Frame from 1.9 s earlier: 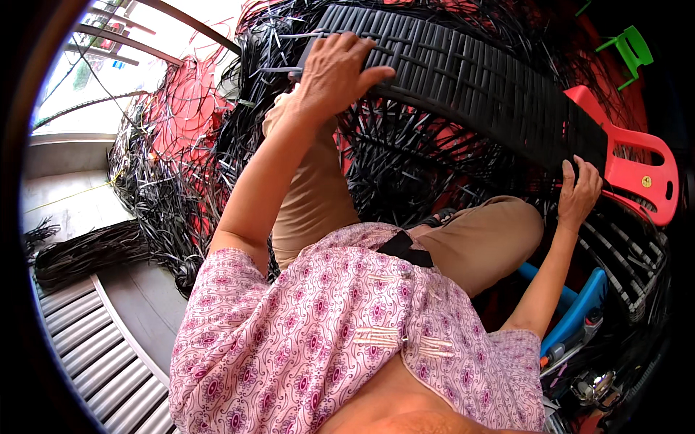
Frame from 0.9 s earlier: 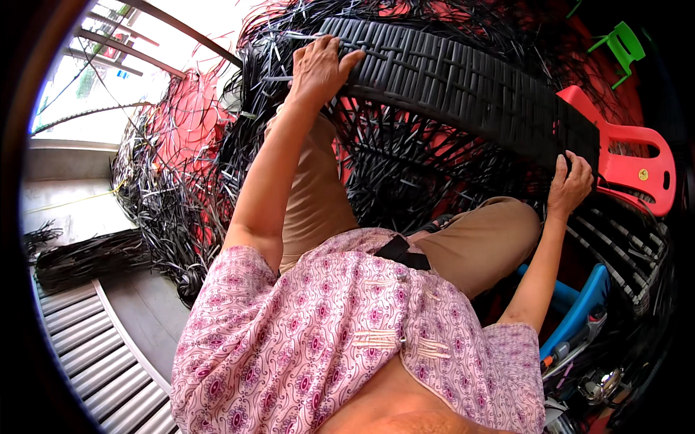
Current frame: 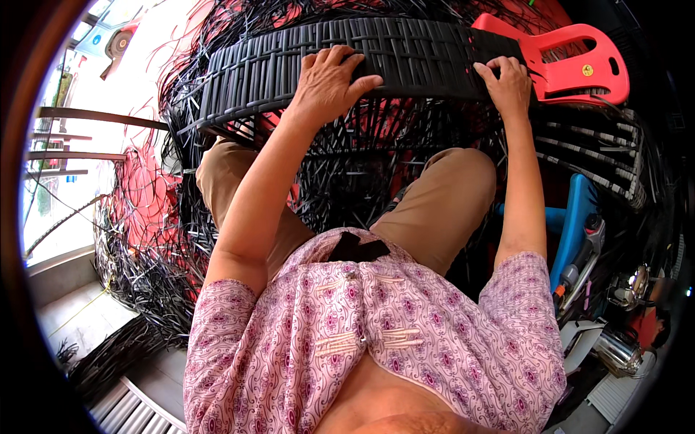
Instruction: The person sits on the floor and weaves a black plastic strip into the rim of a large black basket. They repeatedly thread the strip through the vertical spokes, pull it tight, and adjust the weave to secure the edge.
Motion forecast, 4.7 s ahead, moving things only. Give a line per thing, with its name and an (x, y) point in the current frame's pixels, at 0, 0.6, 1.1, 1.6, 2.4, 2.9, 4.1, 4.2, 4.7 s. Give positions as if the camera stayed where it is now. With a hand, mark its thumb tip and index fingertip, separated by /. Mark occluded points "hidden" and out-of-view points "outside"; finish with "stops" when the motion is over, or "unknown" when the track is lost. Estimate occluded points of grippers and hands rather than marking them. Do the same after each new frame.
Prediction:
large black woven basket: (364, 65) (364, 65) (371, 65) (351, 63) (362, 70) (352, 71) (358, 122) (332, 107) (394, 88)
left hand: (376, 82)/(357, 54) (377, 69)/(373, 51) (379, 69)/(376, 46) (392, 73)/(383, 51) (210, 89)/(215, 88) (191, 61)/(190, 69) (164, 127)/(165, 120) (161, 126)/(163, 124) (345, 113)/(341, 74)
right hand: (478, 65)/(493, 68) (481, 55)/(500, 63) (418, 51)/(437, 46) (499, 45)/(504, 47) (535, 80)/(545, 94) (520, 98)/(514, 106) (462, 190)/(481, 168) (469, 195)/(489, 172) (475, 257)/(474, 256)

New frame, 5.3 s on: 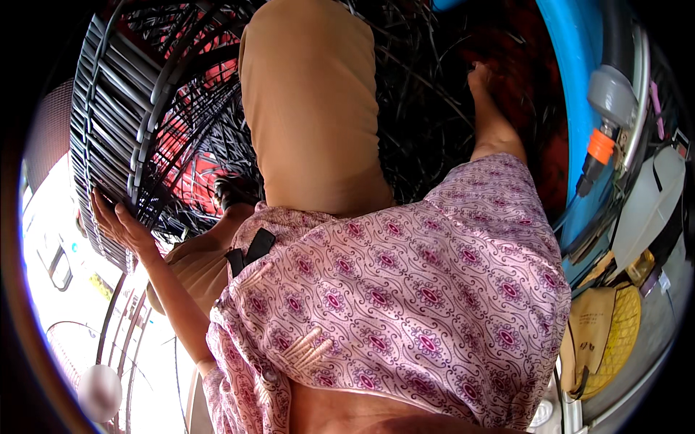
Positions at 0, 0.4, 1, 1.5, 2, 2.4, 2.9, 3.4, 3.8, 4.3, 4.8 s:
large black woven basket: (117, 125) (118, 122) (131, 120) (142, 130) (172, 108) (181, 106) (185, 113) (180, 150) stops
black plastic weaving strip: hidden hidden hidden hidden outside outside (248, 17) (196, 153) (154, 186) (211, 210) (183, 213)
left hand: (115, 207)/(94, 188) (115, 206)/(94, 187) (124, 208)/(100, 190) (133, 207)/(105, 194) (160, 176)/(119, 175) (187, 177)/(124, 179) (196, 206)/(143, 190) (170, 193)/(178, 130) (143, 199)/(160, 197) (270, 205)/(296, 211) (121, 243)/(115, 202)
right hand: (475, 69)/(475, 64) (473, 72)/(476, 72) (473, 67)/(475, 71) (463, 81)/(465, 89) outside (222, 33)/(270, 28) (257, 60)/(274, 56) (220, 177)/(220, 172) (318, 192)/(312, 172) (181, 236)/(178, 216) (239, 206)/(243, 190)

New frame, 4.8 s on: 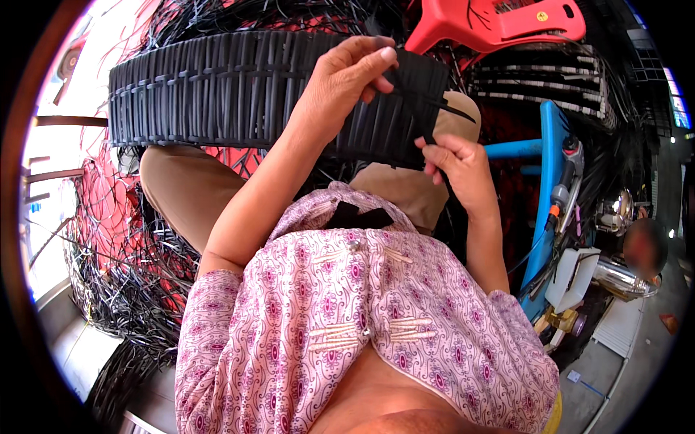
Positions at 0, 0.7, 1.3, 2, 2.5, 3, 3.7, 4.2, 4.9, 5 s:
black plastic weaving strip: (410, 109) (444, 174) (394, 183) (398, 188) (404, 188) (454, 135) (429, 124) (425, 129) (427, 139) (428, 138)
left hand: (390, 53)/(393, 45) (364, 80)/(368, 80) (393, 168)/(399, 169) (392, 187)/(396, 179) (398, 185)/(405, 181) (430, 138)/(412, 125) (423, 135)/(409, 118) (424, 136)/(419, 117) (395, 123)/(396, 117) (394, 124)/(395, 117)
right hand: (427, 146)/(418, 145) (455, 153)/(448, 144) (402, 190)/(403, 185) (402, 190)/(401, 188) (409, 192)/(403, 189) (459, 144)/(454, 140) (436, 134)/(429, 135) (434, 132)/(427, 131) (446, 146)/(440, 146) (447, 144)/(440, 144)

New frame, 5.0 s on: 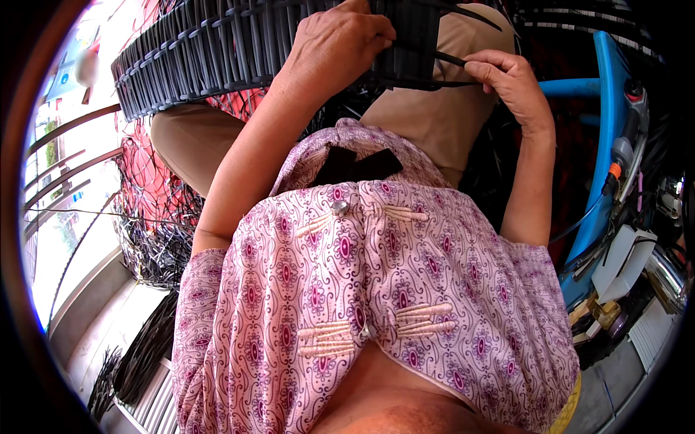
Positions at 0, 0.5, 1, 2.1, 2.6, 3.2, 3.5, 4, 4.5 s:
black plastic weaving strip: (439, 55) (439, 56) (437, 55) (422, 54) (424, 56) (419, 53) (415, 53) (413, 52) (366, 45)
left hand: (385, 39)/(386, 32) (384, 44)/(369, 17) (377, 45)/(362, 12) (343, 39)/(345, 27) (343, 41)/(343, 31) (327, 42)/(327, 24) (335, 48)/(334, 29) (332, 45)/(331, 32) (284, 39)/(285, 40)
right hand: (468, 63)/(461, 64) (467, 65)/(464, 68) (461, 64)/(459, 68) (464, 64)/(465, 77) (461, 64)/(458, 67) (459, 63)/(457, 67) (458, 63)/(455, 66) (457, 62)/(454, 64) (449, 62)/(451, 62)

